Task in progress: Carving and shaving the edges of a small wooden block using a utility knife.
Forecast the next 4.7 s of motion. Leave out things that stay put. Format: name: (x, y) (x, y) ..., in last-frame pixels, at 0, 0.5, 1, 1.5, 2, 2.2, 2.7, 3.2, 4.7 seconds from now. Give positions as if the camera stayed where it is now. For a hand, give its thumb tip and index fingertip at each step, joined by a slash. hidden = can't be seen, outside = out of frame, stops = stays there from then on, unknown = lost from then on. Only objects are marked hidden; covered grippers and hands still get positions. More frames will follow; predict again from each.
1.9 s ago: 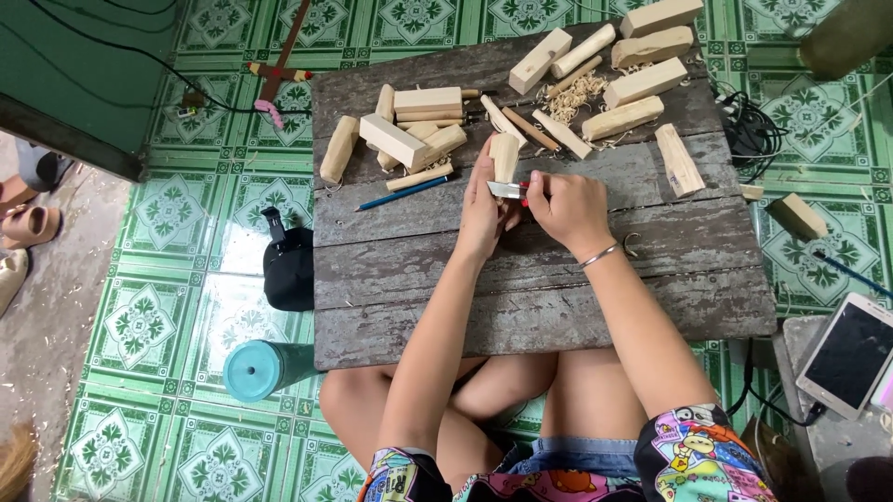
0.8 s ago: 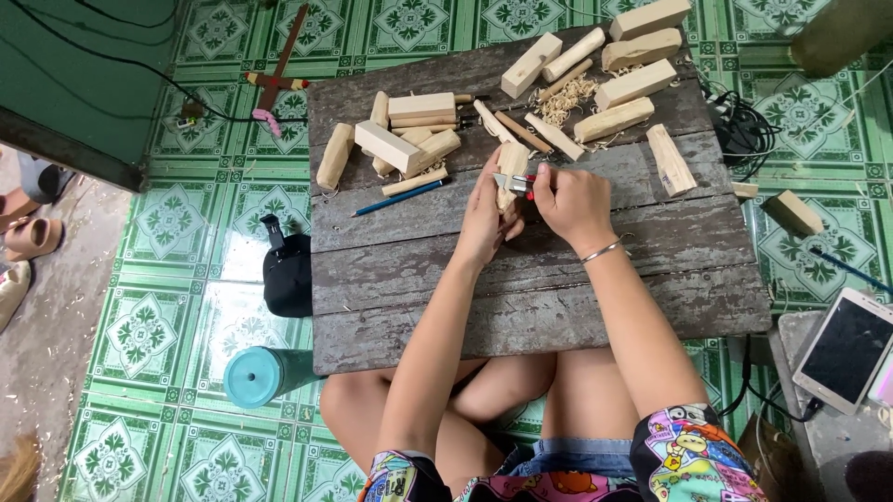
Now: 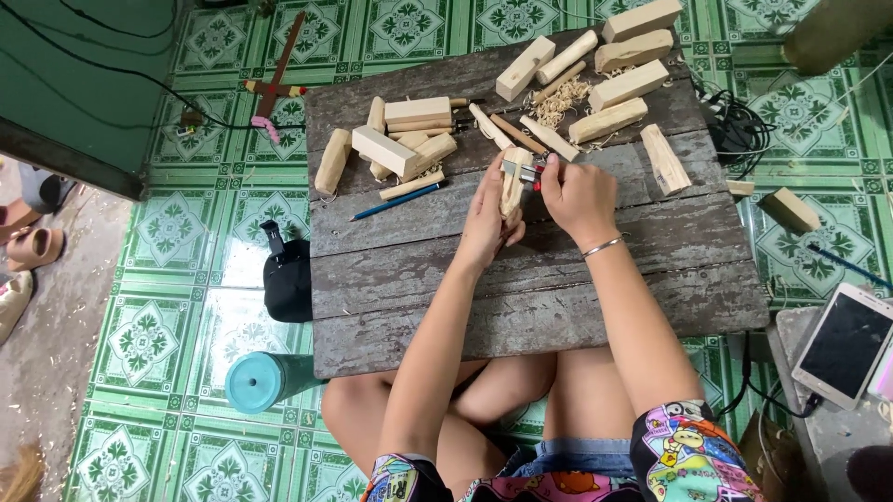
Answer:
small whittled wooden block: (515, 179) (517, 181) (512, 180) (507, 176) (505, 176) (510, 177) (510, 181) (532, 186) (491, 176)
red utility knife: (534, 176) (538, 173) (530, 173) (522, 173) (520, 174) (532, 172) (535, 171) (591, 146) (518, 195)
left hand: (496, 172)/(508, 149) (498, 172)/(510, 151) (493, 171)/(504, 150) (492, 172)/(497, 143) (481, 169)/(495, 145) (491, 169)/(503, 143) (494, 169)/(510, 146) (515, 174)/(528, 149) (470, 165)/(488, 144)
right hand: (554, 158)/(563, 201) (555, 156)/(567, 196) (542, 153)/(552, 200) (531, 161)/(537, 196) (530, 166)/(539, 195) (547, 159)/(556, 192) (548, 160)/(558, 191) (604, 130)/(598, 163) (521, 178)/(531, 198)

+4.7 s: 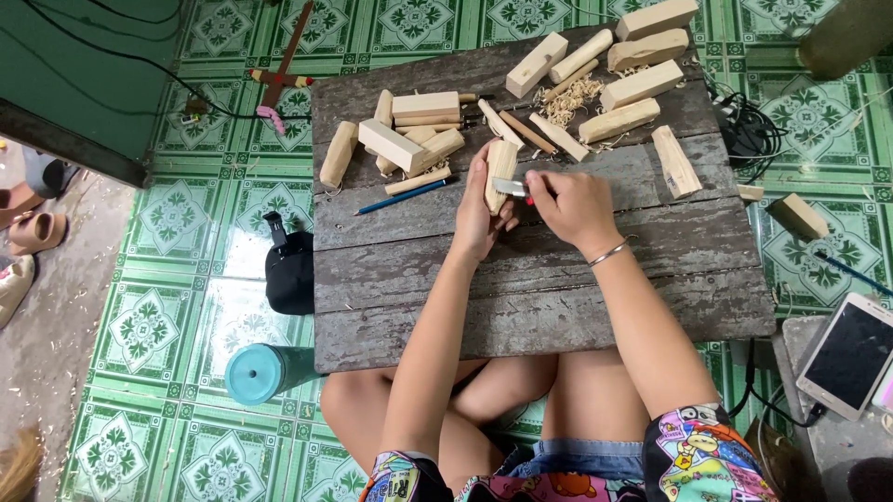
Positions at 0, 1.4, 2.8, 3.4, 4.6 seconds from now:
small whittled wooden block: (500, 173) (492, 172) (495, 171) (512, 181) (525, 191)
red utility knife: (526, 192) (515, 206) (517, 201) (535, 187) (607, 144)
left hand: (479, 160)/(497, 140) (473, 159)/(491, 140) (470, 157)/(493, 138) (490, 164)/(512, 146) (507, 170)/(531, 153)
right hand: (530, 176)/(539, 197) (514, 184)/(540, 216) (529, 179)/(550, 215) (554, 166)/(567, 206) (622, 133)/(613, 169)

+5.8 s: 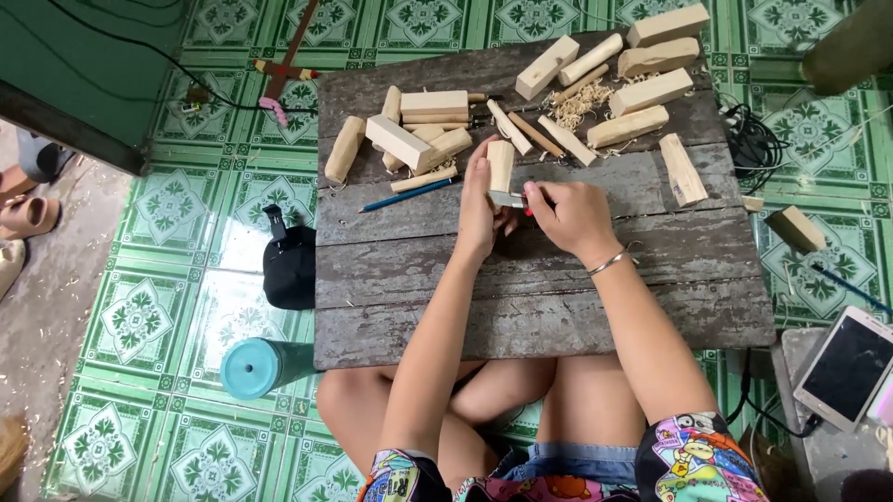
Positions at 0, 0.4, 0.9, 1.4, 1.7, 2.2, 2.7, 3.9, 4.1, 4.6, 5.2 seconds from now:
small whittled wooden block: (500, 169) (500, 168) (501, 171) (509, 173) (512, 178) (515, 180) (514, 183) (525, 185) stops
red utility knife: (523, 204) (523, 205) (523, 202) (530, 195) (534, 194) (539, 191) (537, 191) (549, 183) (548, 182) (547, 183) (550, 191)
left hand: (481, 157)/(496, 136) (480, 157)/(496, 136) (480, 159)/(500, 139) (488, 164)/(506, 146) (493, 164)/(512, 144) (495, 165)/(518, 145) (495, 166)/(517, 149) (506, 171)/(526, 149) (505, 171)/(524, 147) (508, 171)/(528, 151) (508, 171)/(534, 152)
right hand: (526, 181)/(547, 218) (529, 183)/(550, 222) (539, 179)/(553, 220) (543, 176)/(561, 213) (551, 173)/(563, 211) (556, 170)/(565, 208) (559, 171)/(562, 207) (568, 167)/(571, 204) (572, 163)/(570, 202) (569, 165)/(570, 203) (558, 168)/(563, 214)

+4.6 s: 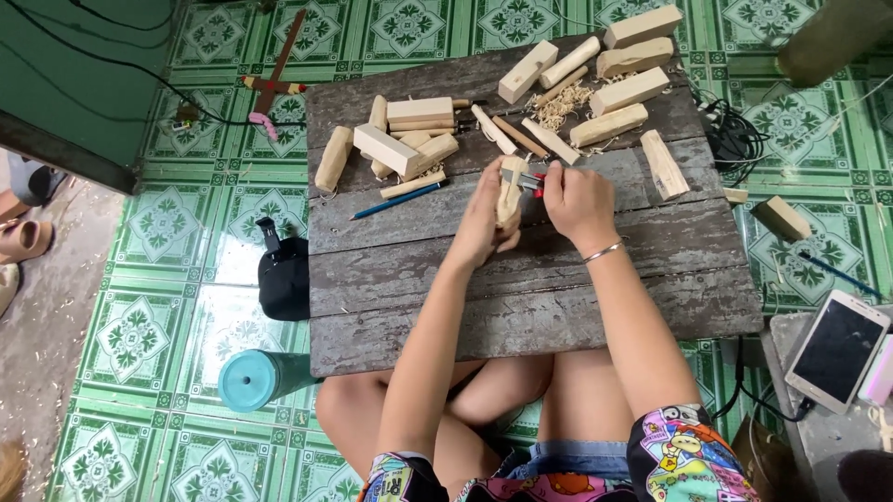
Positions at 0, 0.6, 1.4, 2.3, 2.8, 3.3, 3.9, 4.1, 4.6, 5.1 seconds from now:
red utility knife: (536, 184) (539, 192) (575, 167) (584, 160) (536, 178) stops
right hand: (556, 166)/(559, 203) (545, 169)/(552, 214) (531, 165)/(539, 153) (551, 157)/(557, 160) (516, 184)/(544, 185) (514, 186)/(544, 191) (515, 184)/(545, 190) (514, 185)/(546, 193) (512, 183)/(546, 192) (513, 180)/(545, 184)

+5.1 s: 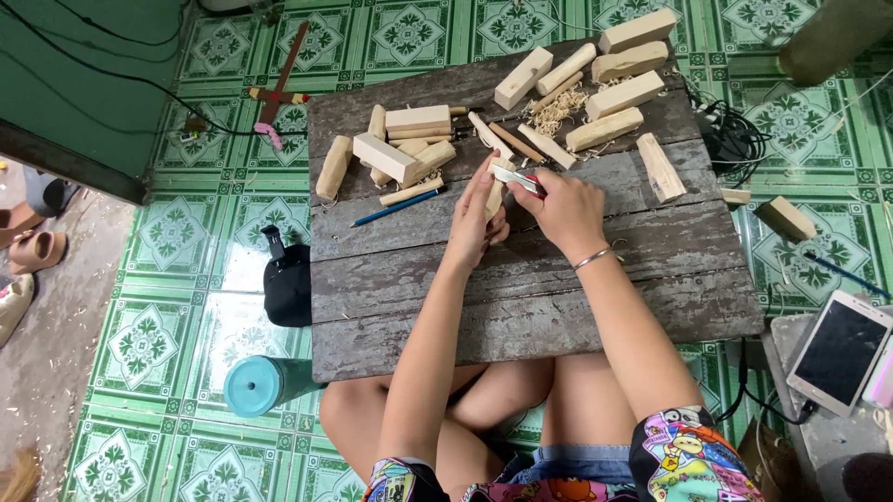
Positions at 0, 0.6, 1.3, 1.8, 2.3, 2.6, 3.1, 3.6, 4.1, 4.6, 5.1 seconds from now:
small whittled wooden block: (497, 190) (512, 191) (500, 191) (501, 190) (528, 202) (499, 191) stops
red utility knife: (530, 184) (588, 152) (525, 182) (526, 180) (602, 133) (522, 178) (520, 187) (527, 179) (518, 187) (522, 181) (526, 178)
left hand: (489, 172)/(499, 150) (506, 177)/(515, 152) (489, 173)/(497, 147) (491, 174)/(500, 148) (522, 185)/(531, 159) (483, 173)/(497, 150) (483, 173)/(497, 151) (488, 175)/(502, 155) (475, 174)/(491, 151) (483, 175)/(501, 154) (484, 176)/(503, 154)
right hand: (507, 186)/(539, 190) (575, 149)/(580, 166) (524, 174)/(537, 196) (530, 170)/(543, 195) (617, 129)/(608, 165) (524, 170)/(537, 197) (523, 176)/(540, 206) (533, 170)/(541, 195) (520, 180)/(534, 197) (526, 171)/(544, 202) (537, 165)/(546, 198)

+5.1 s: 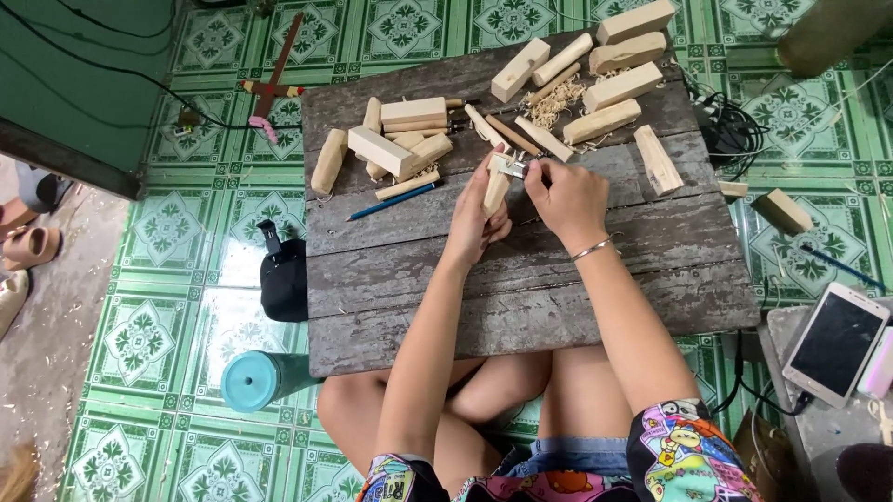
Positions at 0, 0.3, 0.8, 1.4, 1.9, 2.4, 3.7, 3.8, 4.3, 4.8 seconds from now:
small whittled wooden block: (497, 184) (504, 183) (486, 180) (477, 173) (477, 171) (480, 170) (504, 184) (505, 184) (505, 182) (495, 180)
red utility knife: (525, 170) (584, 142) (505, 197) (500, 201) (497, 200) (500, 198) (527, 170) (528, 168) (529, 167) (546, 168)
left hand: (483, 169)/(501, 146) (492, 167)/(506, 143) (471, 171)/(486, 153) (462, 165)/(474, 143) (463, 164)/(476, 141) (465, 162)/(476, 139) (492, 170)/(508, 149) (490, 170)/(506, 148) (490, 168)/(508, 147) (483, 167)/(498, 147)
right hand: (536, 158)/(545, 191) (591, 131)/(587, 158) (502, 185)/(524, 210) (500, 189)/(523, 211) (498, 187)/(521, 212) (501, 188)/(524, 209) (538, 155)/(550, 191) (538, 158)/(549, 190) (539, 158)/(550, 188) (549, 153)/(558, 181)

